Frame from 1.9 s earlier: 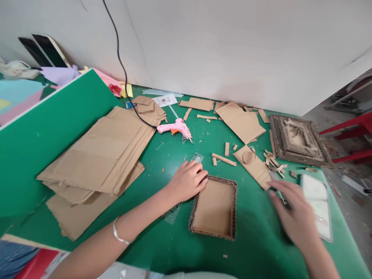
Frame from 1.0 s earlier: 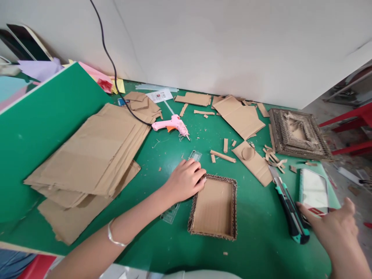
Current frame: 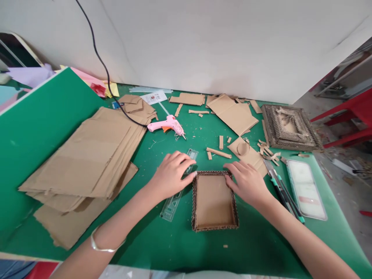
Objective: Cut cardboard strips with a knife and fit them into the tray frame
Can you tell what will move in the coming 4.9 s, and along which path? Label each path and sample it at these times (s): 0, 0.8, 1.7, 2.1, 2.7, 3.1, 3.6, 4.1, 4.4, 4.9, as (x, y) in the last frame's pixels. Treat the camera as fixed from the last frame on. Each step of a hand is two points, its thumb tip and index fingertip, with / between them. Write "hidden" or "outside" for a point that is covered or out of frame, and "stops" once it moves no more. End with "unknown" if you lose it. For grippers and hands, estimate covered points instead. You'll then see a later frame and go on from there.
shallow cardboard tray frame: (214, 200) (214, 186) (215, 185) (215, 179) (202, 193) (202, 193) (202, 193) (211, 156) (232, 110) (253, 95)
rectangular cardboard piece: (249, 156) (249, 156) (246, 158) (249, 127) (232, 210) (213, 184) (212, 205) (197, 206) (196, 203) (194, 200)
curled cardboard ring: (243, 148) (239, 133) (237, 134) (268, 91) hidden hidden hidden hidden hidden hidden
left hand: (195, 171)/(196, 164) (204, 200)/(207, 177) (201, 203)/(208, 176) (204, 193)/(207, 172) (212, 185)/(207, 161) (210, 183)/(205, 166) (212, 194)/(210, 179) (201, 193)/(198, 185) (200, 191)/(199, 182) (198, 186)/(198, 173)
right hand: (227, 173)/(225, 167) (244, 136)/(238, 126) (243, 164)/(245, 143) (260, 124)/(260, 115) (245, 216)/(251, 235) (234, 201)/(233, 198) (258, 167)/(254, 150) (223, 174)/(224, 175) (257, 112)/(255, 120) (276, 97)/(271, 106)

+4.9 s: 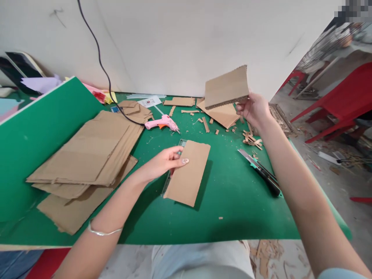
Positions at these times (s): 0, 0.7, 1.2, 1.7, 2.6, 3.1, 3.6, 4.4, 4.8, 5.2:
shallow cardboard tray frame: (227, 87) (208, 139) (205, 131) stops
black and teal utility knife: (263, 174) (263, 174) (263, 174) (252, 159) (247, 193) (225, 178) (228, 183) (237, 172) (234, 176) (269, 168)
rectangular cardboard piece: (188, 173) (167, 152) (205, 183) (208, 181) (208, 181) (208, 181) (201, 175) (205, 171) stops
clear plastic ruler: (167, 181) (167, 181) (167, 181) (167, 181) (180, 175) (188, 185) (197, 185) (205, 179) stops
left hand: (191, 160)/(191, 154) (165, 138)/(163, 130) (201, 175)/(205, 166) (196, 185)/(198, 161) (181, 172)/(176, 177) (190, 180)/(184, 185) (199, 210)/(199, 170) (215, 205)/(202, 163) stops
right hand: (245, 88)/(243, 96) (222, 151)/(221, 150) (227, 149)/(221, 142) (245, 168)/(251, 159) (230, 174)/(224, 176) (211, 164)/(208, 165) (215, 169)/(211, 170) (230, 172)/(229, 165) (233, 177)/(235, 165) (254, 165)/(253, 154)

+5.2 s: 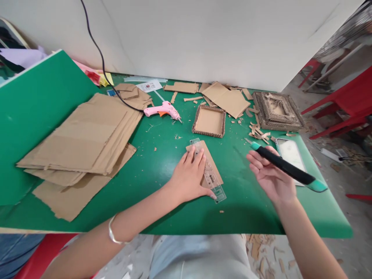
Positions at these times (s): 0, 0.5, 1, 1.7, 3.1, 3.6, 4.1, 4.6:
black and teal utility knife: (285, 166) (237, 166) (218, 161) (217, 182) (255, 257) (244, 166) (229, 139) (229, 139)
rectangular cardboard piece: (208, 165) (208, 165) (207, 167) (204, 166) (207, 167) (207, 166) (206, 167) (223, 149)
clear plastic ruler: (209, 172) (208, 172) (207, 171) (206, 171) (207, 172) (202, 174) stops
left hand: (215, 198)/(205, 156) (214, 197)/(205, 157) (211, 191)/(203, 155) (205, 181)/(204, 156) (207, 183)/(203, 155) (202, 180)/(196, 157) (198, 186)/(200, 160) (208, 172)/(202, 149)
right hand: (264, 161)/(263, 148) (225, 164)/(223, 156) (213, 162)/(209, 148) (208, 179)/(208, 174) (244, 234)/(234, 233) (245, 160)/(235, 157) (211, 158)/(206, 143) (230, 155)/(234, 156)

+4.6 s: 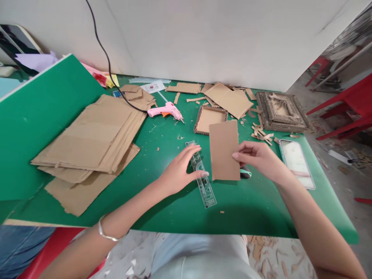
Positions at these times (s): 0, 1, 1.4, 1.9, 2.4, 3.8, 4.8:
black and teal utility knife: (245, 172) (245, 172) (245, 172) (245, 172) (245, 172) (245, 172) (235, 149)
rectangular cardboard piece: (224, 150) (205, 177) (205, 180) (205, 178) (226, 192) (218, 157) (196, 145)
clear plastic ruler: (201, 174) (181, 138) stops
left hand: (209, 172)/(203, 149) (216, 160)/(211, 164) (217, 162)/(212, 168) (211, 155)/(205, 153) (219, 168)/(215, 173) (204, 163)/(213, 152) (196, 142)/(193, 135)
right hand: (231, 156)/(235, 157) (219, 163)/(221, 158) (219, 167)/(219, 161) (220, 163)/(222, 161) (216, 167)/(218, 167) (222, 162)/(222, 146) (223, 157)/(222, 151)

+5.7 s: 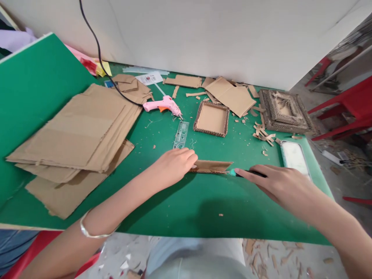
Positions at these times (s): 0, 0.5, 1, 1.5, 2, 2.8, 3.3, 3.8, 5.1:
black and teal utility knife: (247, 173) (247, 171) (247, 166) (225, 166) (266, 168) (217, 167) (246, 172) (247, 157) (245, 159)
rectangular cardboard piece: (209, 166) (210, 165) (203, 161) (206, 162) (209, 163) (208, 159) (206, 162) (202, 125) (210, 180)
narrow cardboard strip: hidden hidden hidden hidden hidden hidden (204, 172) (219, 135) (218, 152)
left hand: (190, 161)/(189, 166) (188, 160)/(189, 166) (185, 162)/(188, 162) (188, 164)/(191, 166) (182, 162)/(194, 162) (179, 160)/(190, 164) (178, 159)/(190, 159) (194, 155)/(182, 155) (204, 161)/(198, 152)
right hand: (265, 179)/(238, 171) (272, 176)/(237, 168) (265, 172)/(237, 165) (244, 172)/(216, 167) (289, 172)/(257, 167) (230, 171)/(210, 166) (262, 174)/(234, 167) (254, 169)/(245, 154) (225, 183)/(224, 174)

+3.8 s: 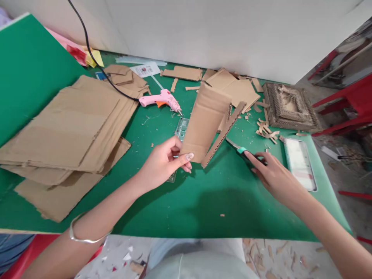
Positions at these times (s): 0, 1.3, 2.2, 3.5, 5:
black and teal utility knife: (250, 157) (250, 160) (247, 159) (242, 159) (240, 160)
rectangular cardboard piece: (205, 124) (212, 180) stops
narrow cardboard strip: (223, 135) (221, 152) (211, 166) (223, 142) (223, 143)
left hand: (195, 156)/(183, 156) (206, 162)/(199, 152) (199, 174)/(194, 172) (221, 144)/(217, 150) (221, 144)/(217, 150)
right hand: (257, 169)/(248, 153) (228, 185)/(226, 175) (244, 165)/(249, 155) (244, 168)/(236, 152) (243, 168)/(235, 151)

